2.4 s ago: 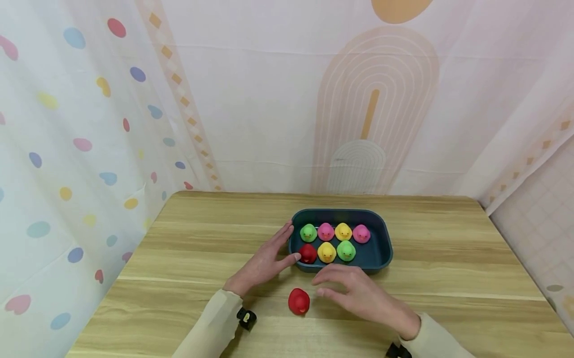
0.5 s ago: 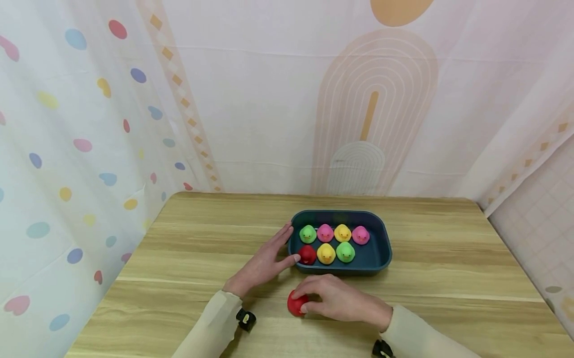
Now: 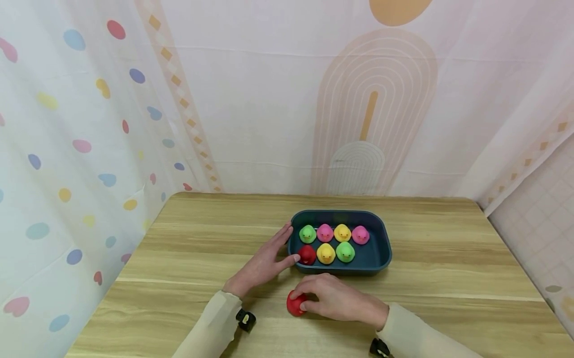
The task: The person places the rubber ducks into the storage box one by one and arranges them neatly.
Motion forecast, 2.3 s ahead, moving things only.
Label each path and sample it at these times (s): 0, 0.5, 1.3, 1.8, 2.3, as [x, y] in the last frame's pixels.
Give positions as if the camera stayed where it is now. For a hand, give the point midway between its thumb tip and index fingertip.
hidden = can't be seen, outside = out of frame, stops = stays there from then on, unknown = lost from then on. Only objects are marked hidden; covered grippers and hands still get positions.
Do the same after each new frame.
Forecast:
red rubber duck: [297, 303] [299, 304] [311, 292] [320, 284] hidden
right hand: [281, 303] [283, 301] [297, 288] [306, 282] unknown

